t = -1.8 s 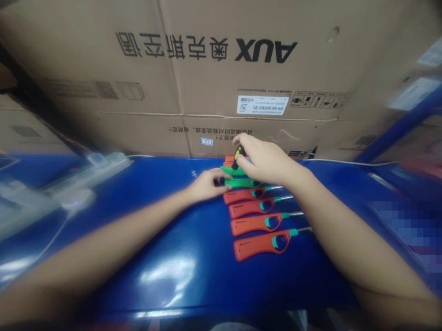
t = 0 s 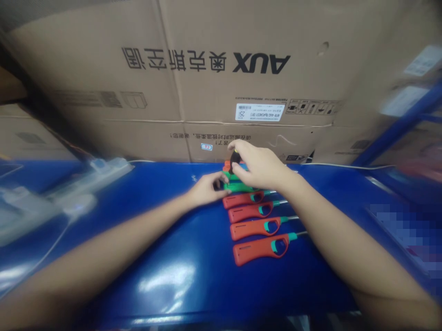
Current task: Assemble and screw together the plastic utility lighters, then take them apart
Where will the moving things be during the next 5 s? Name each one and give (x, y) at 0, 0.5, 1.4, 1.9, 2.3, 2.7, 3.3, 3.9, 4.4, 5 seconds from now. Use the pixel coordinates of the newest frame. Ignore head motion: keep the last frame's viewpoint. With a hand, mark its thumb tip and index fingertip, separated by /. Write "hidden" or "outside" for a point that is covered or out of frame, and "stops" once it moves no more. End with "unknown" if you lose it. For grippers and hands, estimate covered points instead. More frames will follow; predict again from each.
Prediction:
black and yellow screwdriver: (234, 162) (233, 161) (236, 161) (236, 161) (235, 161) (235, 162) (261, 154) (266, 154) stops
green utility lighter: (240, 187) (241, 187) (240, 187) (241, 187) (241, 187) (241, 188) (251, 187) stops
left hand: (230, 192)/(227, 184) (230, 192)/(227, 186) (231, 191)/(227, 187) (231, 191)/(227, 187) (231, 191)/(226, 187) (232, 191)/(226, 187) (230, 186)/(228, 187) (230, 188)/(223, 189) (231, 185)/(226, 187) (233, 183)/(222, 184)
right hand: (232, 164)/(230, 153) (232, 164)/(229, 153) (234, 162)/(231, 151) (233, 164)/(233, 155) (234, 164)/(231, 153) (231, 168)/(233, 159) (258, 162)/(258, 159) (259, 160)/(264, 160) stops

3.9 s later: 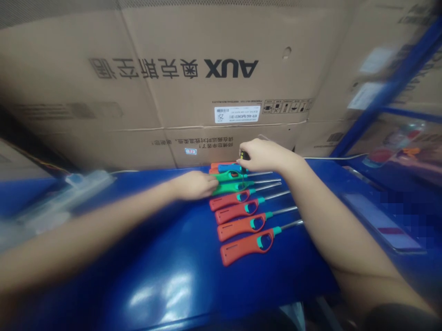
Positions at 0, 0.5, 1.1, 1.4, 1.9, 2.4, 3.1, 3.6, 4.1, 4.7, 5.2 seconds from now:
black and yellow screwdriver: (244, 155) (245, 155) (244, 154) (244, 154) (245, 156) (249, 152) (303, 169) (305, 175) stops
red utility lighter: (252, 244) (252, 244) (252, 244) (252, 244) (252, 244) (252, 244) (252, 228) (247, 222) (233, 234) (219, 246) (220, 239)
left hand: (215, 191)/(209, 192) (216, 188)/(212, 190) (219, 185)/(208, 187) (208, 167)/(199, 173) (182, 171)/(177, 179) (204, 190)/(203, 184) (248, 237)/(259, 218) (240, 228)/(245, 223) (231, 238)/(227, 237) (220, 253)/(213, 260) (230, 253)/(229, 240)
right hand: (239, 161)/(245, 161) (239, 161)/(246, 160) (240, 161)/(245, 160) (240, 161)/(246, 159) (241, 161)/(246, 160) (246, 157)/(249, 155) (303, 176)/(308, 173) (261, 204)/(261, 201) (243, 243)/(247, 236) (240, 245)/(249, 242) (258, 210)/(257, 210)

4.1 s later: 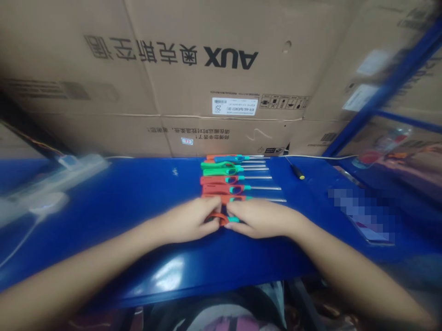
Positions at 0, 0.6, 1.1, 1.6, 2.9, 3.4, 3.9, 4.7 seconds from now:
red utility lighter: (221, 219) (206, 228) (207, 222) (214, 221) stops
orange-red utility lighter: (227, 199) (227, 199) (227, 199) (227, 209) hidden (213, 206) stops
red utility lighter: (226, 189) (226, 189) (226, 189) (226, 189) (228, 204) (219, 243) (186, 241) (217, 191)
left hand: (219, 223)/(215, 222) (207, 235)/(201, 241) (217, 236)/(217, 226) (226, 214)/(221, 211) (224, 209)/(220, 209) (216, 249)/(220, 247) unknown
right hand: (230, 227)/(234, 222) (227, 230)/(236, 228) (247, 199)/(246, 199) (237, 212)/(243, 212) (233, 208)/(240, 207) (231, 252)/(241, 245) (248, 253)/(256, 249) (239, 181)/(240, 179)

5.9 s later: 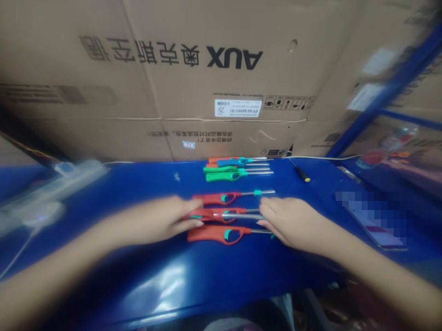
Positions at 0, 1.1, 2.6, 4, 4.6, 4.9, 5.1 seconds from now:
red utility lighter: (204, 214) (220, 185) (217, 189) stops
green utility lighter: (224, 176) (229, 176) (215, 236) (214, 193) (216, 179) stops
green utility lighter: (222, 170) (222, 170) (222, 170) (222, 170) (245, 159) (235, 181) (235, 216)
left hand: (200, 224)/(202, 218) (221, 192)/(219, 188) (218, 252)/(221, 258) (217, 205)/(213, 198) (221, 184)/(223, 177) (211, 166)/(222, 165) (241, 224)/(245, 217)
right hand: (260, 222)/(266, 221) (245, 177)/(245, 173) (232, 244)/(243, 239) (245, 176)/(243, 173) (261, 165)/(262, 165) (258, 187)/(265, 190) (250, 216)/(252, 217)

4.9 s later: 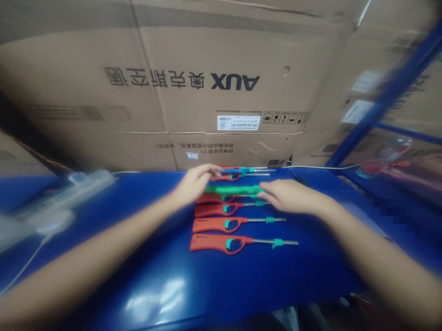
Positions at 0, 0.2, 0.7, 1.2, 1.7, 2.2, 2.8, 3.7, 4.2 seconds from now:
green utility lighter: (236, 190) (235, 222) (208, 223) (220, 183) stops
blue utility lighter: (233, 171) (233, 171) (233, 171) (234, 171) (234, 187) (231, 272) (203, 242) (219, 176) hidden
orange utility lighter: (227, 177) (227, 177) (227, 177) (227, 177) (227, 177) (227, 177) (227, 177) (239, 153) (225, 174)
left hand: (214, 176)/(225, 175) (243, 232)/(246, 226) (217, 232)/(221, 232) (220, 189)/(225, 182) (232, 194)/(234, 181) (240, 302)/(249, 305) (212, 251)/(219, 245) (222, 182)/(227, 172) unknown
right hand: (259, 196)/(266, 199) (251, 224)/(254, 226) (263, 206)/(257, 203) (251, 173)/(250, 171) (243, 190)/(246, 188) (241, 291)/(256, 282) (251, 244)/(253, 233) (254, 161)/(256, 163) (248, 178)/(255, 182)

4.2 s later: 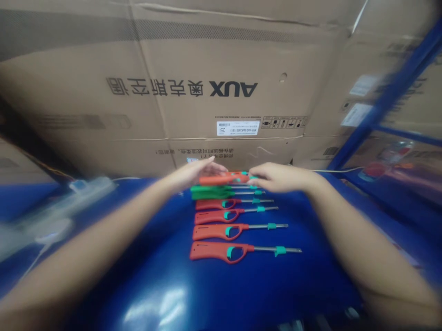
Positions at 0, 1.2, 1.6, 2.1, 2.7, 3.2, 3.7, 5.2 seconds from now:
orange utility lighter: (224, 180) (206, 172) (218, 173) (217, 178) stops
orange utility lighter: (233, 174) (226, 175) (263, 177) (232, 210) (207, 188) (220, 174) (216, 176) (216, 176)
right hand: (248, 184)/(256, 188) (243, 177)/(242, 174) (284, 177)/(280, 175) (248, 211)/(253, 215) (251, 197)/(250, 175) (243, 224)/(240, 217) (232, 263)/(231, 242) (231, 250)/(232, 235)

